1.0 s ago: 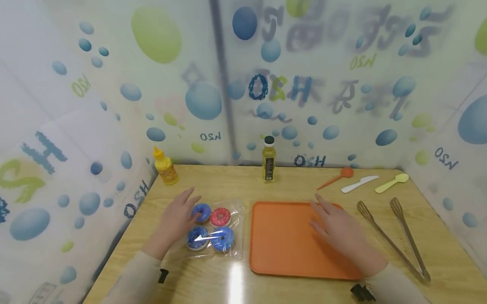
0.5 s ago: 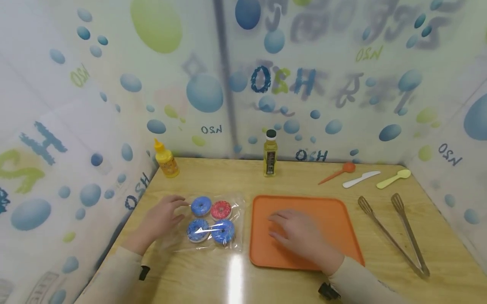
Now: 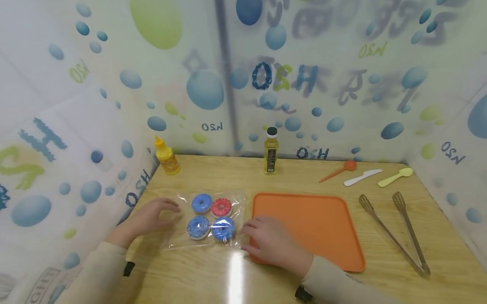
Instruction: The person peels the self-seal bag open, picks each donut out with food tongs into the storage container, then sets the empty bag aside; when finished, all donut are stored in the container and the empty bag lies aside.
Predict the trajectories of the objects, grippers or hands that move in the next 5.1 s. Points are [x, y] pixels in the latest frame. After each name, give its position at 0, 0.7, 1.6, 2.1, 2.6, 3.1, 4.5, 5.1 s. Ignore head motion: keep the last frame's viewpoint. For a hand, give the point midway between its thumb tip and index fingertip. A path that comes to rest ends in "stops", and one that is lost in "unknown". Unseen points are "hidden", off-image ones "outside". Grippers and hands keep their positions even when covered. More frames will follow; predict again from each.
right hand: [237, 240] [233, 244] [235, 242] [240, 242] [231, 229] [232, 231] [239, 219] [235, 219]

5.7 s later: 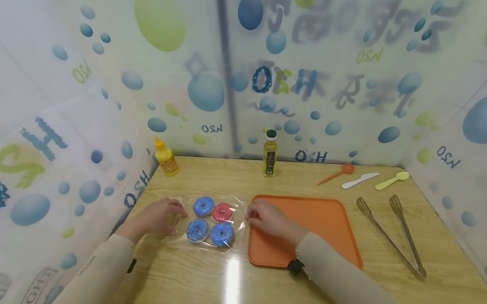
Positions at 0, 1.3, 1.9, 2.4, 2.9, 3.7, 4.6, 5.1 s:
clear plastic self-seal bag: [209, 223] [210, 224] [211, 226] [212, 226] [217, 227] stops
left hand: [177, 226] [178, 226] [178, 225] [178, 226] [182, 226] [195, 212] [222, 221] [220, 216]
right hand: [244, 220] [239, 213] [243, 213] [250, 216] [258, 217] [251, 227] [250, 233] [251, 232]

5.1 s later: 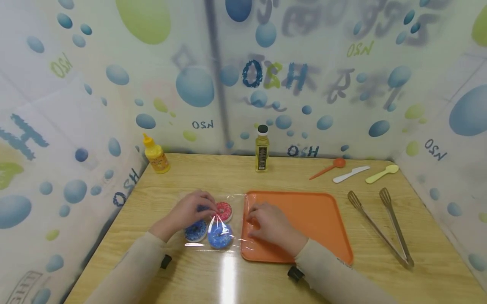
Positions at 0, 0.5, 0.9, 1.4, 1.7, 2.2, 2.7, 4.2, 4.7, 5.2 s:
metal food tongs: [387, 229] [387, 229] [387, 229] [387, 229] [387, 229] [391, 230] [389, 233] [309, 218] [282, 219] [269, 216]
right hand: [244, 229] [252, 224] [290, 213] [343, 208] [362, 211] [374, 220] [381, 222] [301, 221] [275, 221] [261, 218]

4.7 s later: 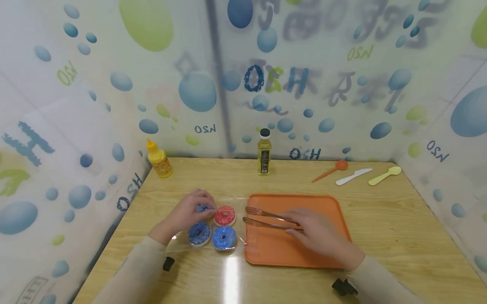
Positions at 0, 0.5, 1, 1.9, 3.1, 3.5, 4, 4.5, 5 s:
metal food tongs: [287, 222] [274, 220] [269, 218] [287, 219] [357, 218] [362, 219] [360, 218] [332, 220] [301, 223]
red sprinkled donut: [224, 215] [224, 215] [224, 214] [239, 214] [308, 206] [313, 208] stops
right hand: [278, 224] [265, 221] [258, 218] [275, 220] [351, 220] [357, 221] [354, 219] [324, 223] [294, 225]

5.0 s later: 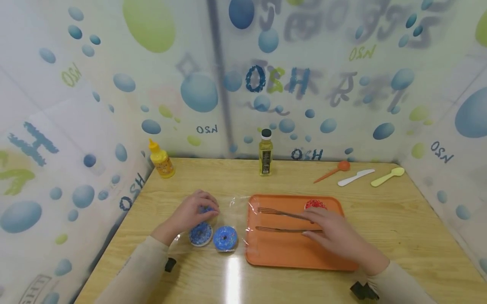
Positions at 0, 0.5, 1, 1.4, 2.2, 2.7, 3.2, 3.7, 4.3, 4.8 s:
metal food tongs: [301, 224] [286, 222] [274, 225] [268, 227] [267, 230] [273, 229] [285, 228] [312, 226] [330, 219] [329, 218]
blue sprinkled donut: [225, 239] [225, 239] [225, 239] [225, 239] [216, 242] [221, 239] [233, 233] [258, 224] [279, 207] [278, 210]
blue sprinkled donut: [205, 209] [205, 209] [210, 206] [213, 205] stops
right hand: [295, 225] [277, 224] [268, 226] [261, 228] [260, 233] [265, 231] [279, 229] [306, 228] [325, 221] [321, 220]

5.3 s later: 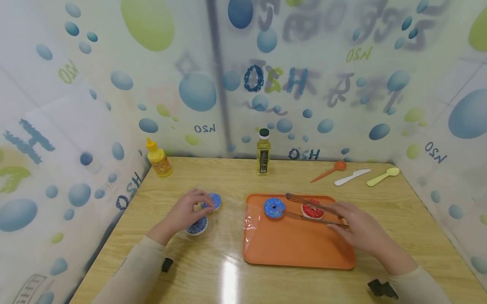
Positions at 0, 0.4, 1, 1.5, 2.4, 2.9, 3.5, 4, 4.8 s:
metal food tongs: [327, 216] [311, 227] [275, 229] [255, 228] [244, 223] [256, 227] [289, 230] [320, 233] [364, 236]
blue sprinkled donut with white base: [197, 225] [197, 225] [197, 225] [197, 225] [195, 225] [208, 227] [240, 226] [268, 224] [309, 229]
right hand: [319, 218] [304, 229] [266, 231] [245, 229] [232, 224] [246, 228] [281, 231] [312, 233] [357, 236]

